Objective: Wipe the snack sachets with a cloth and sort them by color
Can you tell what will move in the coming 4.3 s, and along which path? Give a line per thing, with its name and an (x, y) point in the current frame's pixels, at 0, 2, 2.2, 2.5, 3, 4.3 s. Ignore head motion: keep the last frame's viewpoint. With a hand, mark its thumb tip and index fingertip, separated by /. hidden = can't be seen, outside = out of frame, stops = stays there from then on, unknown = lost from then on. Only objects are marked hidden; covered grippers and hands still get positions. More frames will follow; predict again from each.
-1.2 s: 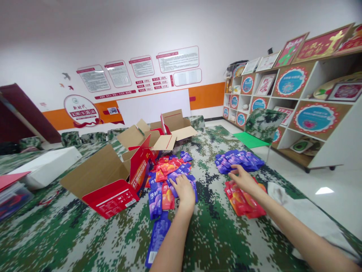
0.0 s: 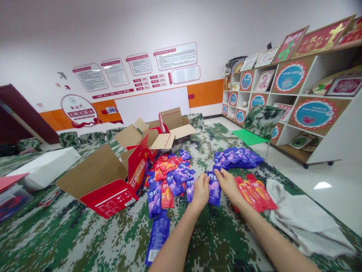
purple snack sachet: (214, 189) hidden (242, 155) (243, 156) (243, 156) hidden
purple snack sachet: (190, 191) (189, 183) (189, 184) (197, 182) (212, 187) (219, 159)
left hand: (209, 177)/(211, 182) (195, 184)/(193, 179) (198, 190)/(193, 182) (200, 191)/(194, 178) (211, 182)/(210, 183) (205, 181)/(203, 175)

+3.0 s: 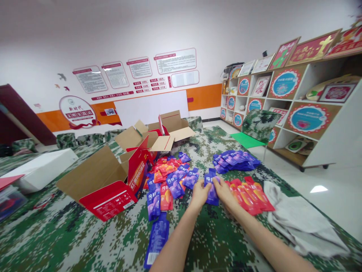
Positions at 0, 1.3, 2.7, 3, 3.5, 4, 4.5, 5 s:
purple snack sachet: (212, 189) (218, 162) (210, 163) (210, 163) (210, 163) (210, 163) (210, 163) hidden
purple snack sachet: (191, 179) (191, 178) (214, 181) (221, 180) (220, 164) (216, 166) stops
purple snack sachet: (175, 187) (175, 187) (175, 187) (175, 187) (175, 187) (175, 187) (175, 187) (189, 177)
left hand: (210, 183)/(210, 185) (204, 183)/(203, 176) (220, 190)/(210, 180) (213, 185)/(214, 189) (211, 187)/(215, 190) (207, 185)/(210, 187) (189, 184)/(185, 177) (195, 195)/(193, 180)
right hand: (214, 179)/(213, 180) (220, 162)/(221, 164) (216, 173)/(216, 174) (226, 167)/(222, 170) (222, 154)/(222, 158) (220, 156)/(223, 151) (220, 196)/(220, 187) (231, 211)/(229, 203)

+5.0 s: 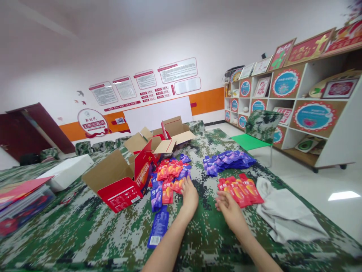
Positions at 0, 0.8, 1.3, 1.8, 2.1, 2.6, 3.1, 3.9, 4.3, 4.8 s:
purple snack sachet: (185, 173) (225, 173) (225, 174) (224, 172) (216, 161) (210, 161) (210, 161) hidden hidden hidden
purple snack sachet: hidden (185, 170) (185, 170) (185, 170) (185, 170) (185, 170) (183, 172) (200, 171) (210, 171) (218, 175)
left hand: (190, 189)/(189, 176) (212, 171)/(213, 170) (223, 170)/(224, 173) (219, 167)/(220, 169) (211, 159)/(210, 157) (199, 166)/(198, 163) (189, 171)/(188, 168) (200, 173)/(200, 170) (214, 179)/(215, 173) (215, 176)/(218, 181)
right hand: (218, 199)/(218, 193) (225, 164)/(224, 166) (226, 162)/(225, 166) (228, 161)/(226, 163) (224, 166)/(226, 164) (223, 168)/(225, 165) (224, 169)/(225, 166) (212, 172)/(211, 170) (214, 171)/(213, 173) (222, 166)/(221, 169)

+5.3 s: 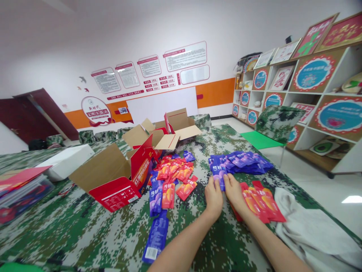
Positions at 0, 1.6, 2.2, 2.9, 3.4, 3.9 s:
purple snack sachet: (219, 178) (214, 165) hidden hidden hidden hidden
red snack sachet: (187, 188) (200, 195) (227, 205) (263, 202) (266, 202) (266, 202)
left hand: (216, 179)/(218, 180) (202, 191)/(198, 189) (223, 202)/(225, 200) (220, 205)/(227, 206) (215, 198)/(220, 198) (200, 193)/(203, 193)
right hand: (224, 176)/(224, 180) (220, 196)/(221, 195) (231, 188)/(229, 193) (260, 185)/(265, 190) (231, 194)/(234, 198) (218, 199)/(221, 205)

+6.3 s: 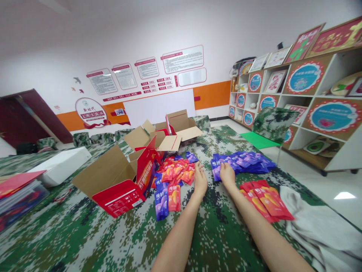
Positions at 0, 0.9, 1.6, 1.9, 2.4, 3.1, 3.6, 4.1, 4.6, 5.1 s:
red snack sachet: (188, 176) (189, 174) (246, 195) (253, 194) (276, 199) (273, 201) (285, 204) stops
red snack sachet: hidden hidden (190, 173) (190, 173) (190, 173) (190, 173) (191, 170) (193, 170) (222, 191) (226, 192)
left hand: (201, 172)/(200, 162) (196, 173)/(192, 170) (249, 199)/(247, 196) (261, 203)/(256, 194) (253, 203)/(242, 189) (260, 223)/(253, 203) (191, 170)/(191, 168) (195, 169)/(192, 167) (219, 181)/(218, 182) (222, 187)/(223, 190)
right hand: (223, 163)/(221, 166) (222, 170)/(223, 165) (247, 180)/(244, 182) (253, 177)/(253, 183) (267, 181)/(268, 185) (255, 179)/(255, 178) (239, 187)/(237, 187) (229, 186)/(228, 185) (219, 172)/(218, 175) (223, 172)/(222, 175)

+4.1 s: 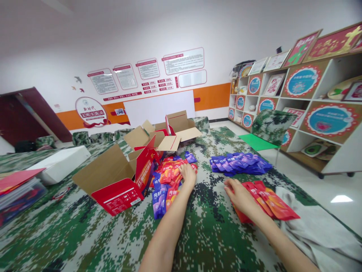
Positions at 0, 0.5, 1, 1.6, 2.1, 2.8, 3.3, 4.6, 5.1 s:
red snack sachet: (191, 170) (218, 191) (222, 192) (242, 192) (252, 199) (258, 201) hidden hidden hidden
red snack sachet: hidden (181, 174) (181, 174) (181, 174) (181, 174) (182, 174) (218, 190) (244, 200) (252, 203)
left hand: (192, 169)/(190, 167) (215, 181)/(215, 182) (218, 187)/(220, 190) (214, 187)/(218, 193) (204, 184)/(207, 184) (186, 173)/(181, 170) unknown
right hand: (226, 186)/(224, 185) (216, 172)/(215, 175) (220, 172)/(219, 175) (240, 171)/(239, 171) (250, 183)/(248, 183) (248, 184)/(246, 181) (226, 177)/(224, 176) (241, 175)/(241, 182) (246, 180)/(249, 179)

